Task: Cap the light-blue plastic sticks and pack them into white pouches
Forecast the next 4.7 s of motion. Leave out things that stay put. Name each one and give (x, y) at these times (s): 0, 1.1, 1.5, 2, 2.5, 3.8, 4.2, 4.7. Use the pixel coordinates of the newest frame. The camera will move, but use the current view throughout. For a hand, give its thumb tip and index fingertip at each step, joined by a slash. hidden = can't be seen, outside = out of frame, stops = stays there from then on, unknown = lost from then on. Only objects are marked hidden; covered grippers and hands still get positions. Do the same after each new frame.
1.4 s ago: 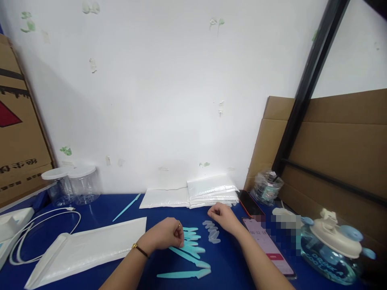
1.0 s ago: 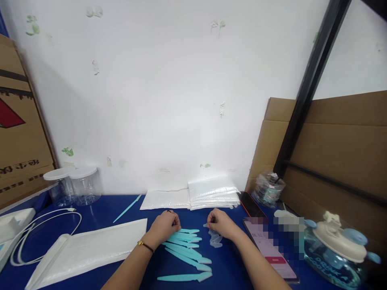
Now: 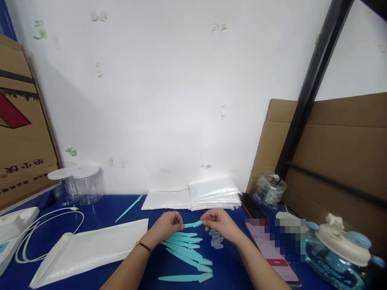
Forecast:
light-blue plastic stick: (187, 226) (185, 227) (189, 230) (182, 260) (182, 260) (182, 260) (182, 260) hidden
light-blue plastic stick: hidden hidden hidden (187, 238) (186, 225) (188, 225) (191, 229) hidden
clear plastic cap: (203, 222) (205, 227) (199, 230) hidden hidden hidden hidden hidden
clear plastic cap: hidden hidden hidden hidden (209, 234) (207, 223) (202, 229) hidden
left hand: (184, 227)/(181, 227) (179, 228)/(179, 229) (184, 230)/(183, 231) (181, 236)/(183, 232) (181, 229)/(180, 228) (182, 226)/(181, 227) (186, 230)/(184, 231) (179, 272)/(183, 267)
right hand: (202, 223)/(201, 221) (208, 227)/(208, 227) (202, 230)/(201, 231) (220, 234)/(219, 234) (216, 235)/(214, 234) (211, 223)/(210, 224) (205, 228)/(204, 228) (220, 243)/(218, 241)

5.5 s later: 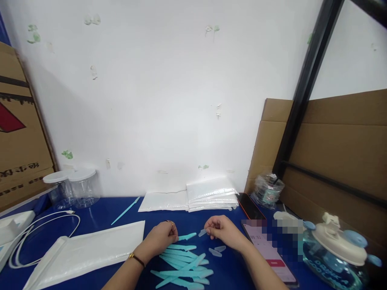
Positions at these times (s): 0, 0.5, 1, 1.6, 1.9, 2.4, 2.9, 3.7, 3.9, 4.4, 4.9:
bunch of light-blue sticks: hidden hidden hidden hidden hidden hidden hidden (185, 271) (185, 271) (185, 271) (193, 254)
clear plastic cap: hidden hidden (212, 249) (201, 227) (195, 228) hidden hidden hidden hidden hidden hidden
clear plastic cap: hidden hidden hidden (215, 239) (215, 239) (214, 240) (204, 234) (201, 234) (200, 236) (195, 239) hidden
left hand: (176, 239)/(176, 240) (180, 236)/(180, 237) (175, 246)/(177, 246) (179, 232)/(177, 233) (180, 234)/(179, 235) (180, 250)/(182, 240) (179, 237)/(179, 237) (182, 237)/(180, 238) (182, 237)/(180, 237) (185, 241)/(184, 236) (186, 272)/(189, 237)
right hand: (207, 231)/(206, 232) (200, 232)/(198, 233) (217, 258)/(215, 251) (203, 228)/(204, 226) (197, 231)/(198, 228) (219, 242)/(218, 236) (208, 237)/(209, 236) (205, 237)/(206, 236) (204, 238)/(205, 238) (198, 241)/(198, 241) (207, 224)/(206, 223)

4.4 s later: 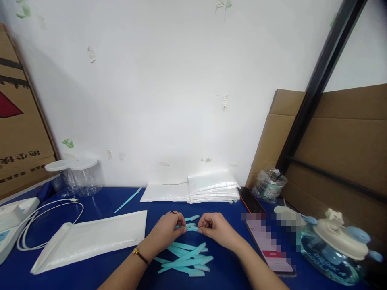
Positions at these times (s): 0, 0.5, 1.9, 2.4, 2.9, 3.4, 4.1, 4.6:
white bubble pouch: (92, 239) (92, 239) (92, 239) (92, 239) (104, 238) (123, 220) (177, 217) (188, 220)
bunch of light-blue sticks: (186, 259) (194, 243) (186, 255) outside (230, 264) (237, 274) (257, 283) (229, 224)
left hand: (186, 231)/(185, 226) (187, 260)/(190, 227) (203, 248)/(198, 258) outside (101, 277)/(124, 214) (128, 197)/(130, 192) (166, 207)/(174, 209) (180, 214)/(193, 215)
right hand: (199, 231)/(199, 231) (208, 215)/(207, 214) (167, 239)/(166, 236) outside (214, 251)/(210, 247) (216, 261)/(213, 271) (215, 254)/(206, 257) (207, 208)/(201, 195)

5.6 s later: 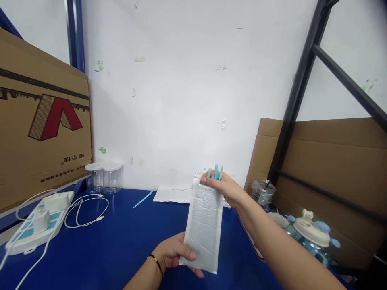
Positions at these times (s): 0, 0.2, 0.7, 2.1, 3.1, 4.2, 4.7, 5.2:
white bubble pouch: (203, 226) (204, 226) (190, 225) hidden (179, 227) (190, 213) (173, 206) (141, 199)
stack of white pouches: (216, 192) (216, 192) (216, 192) (209, 191) (176, 186) stops
bunch of light-blue sticks: (215, 174) hidden hidden hidden hidden (216, 222) (199, 224) (191, 228)
left hand: (195, 261)/(210, 242) (198, 258)/(210, 242) (184, 221)/(194, 241) unknown
right hand: (202, 179)/(202, 182) (201, 178)/(201, 182) (214, 197)/(206, 189) (221, 188)/(221, 193) (196, 189)/(195, 193) (207, 207)/(205, 207) (200, 236)/(195, 218) (201, 236)/(195, 219)

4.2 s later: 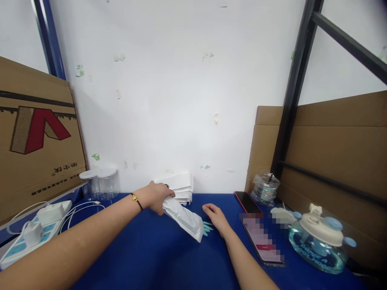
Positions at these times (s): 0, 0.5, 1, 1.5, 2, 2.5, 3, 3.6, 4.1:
white bubble pouch: (183, 217) (164, 211) (132, 205) (132, 218) (127, 218) stops
bunch of light-blue sticks: (207, 228) (192, 229) (183, 233) (188, 237) (188, 237) (188, 237) (188, 237) hidden hidden
light-blue plastic stick: hidden hidden hidden hidden hidden hidden hidden (191, 226) (183, 220)
clear plastic cap: hidden hidden hidden hidden hidden (197, 223) (206, 218) (204, 215) (204, 215)
left hand: (160, 212)/(174, 199) (141, 203)/(160, 188) (99, 204)/(124, 183) (133, 227)/(144, 211) (162, 243)/(167, 244) (182, 217)/(182, 223) (178, 214)/(179, 218) (186, 228)/(185, 227) (177, 221)/(175, 224)
right hand: (203, 208)/(202, 208) (195, 241)/(190, 221) (195, 241)/(190, 222) (200, 219)/(197, 215) (199, 225)/(198, 225) (200, 224)/(198, 223) (212, 218)/(211, 217) (208, 228)/(208, 226) (207, 221)/(207, 221)

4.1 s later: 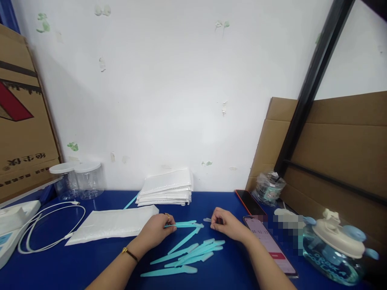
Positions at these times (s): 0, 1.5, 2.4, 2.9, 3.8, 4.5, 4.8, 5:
light-blue plastic stick: (184, 240) (187, 227) (187, 223) (179, 219) hidden hidden hidden hidden
light-blue plastic stick: hidden (175, 255) (175, 255) (175, 255) (187, 232) (180, 220) hidden hidden
light-blue plastic stick: hidden hidden hidden hidden hidden (190, 242) (191, 228) (184, 220)
left hand: (176, 228)/(173, 231) (181, 233)/(180, 229) (177, 222)/(179, 218) (172, 220)/(171, 223) (178, 230)/(177, 232) (178, 221)/(180, 217) (188, 229)/(186, 232) (179, 220)/(176, 227)
right hand: (211, 227)/(211, 227) (202, 232)/(200, 230) (204, 231)/(205, 229) unknown

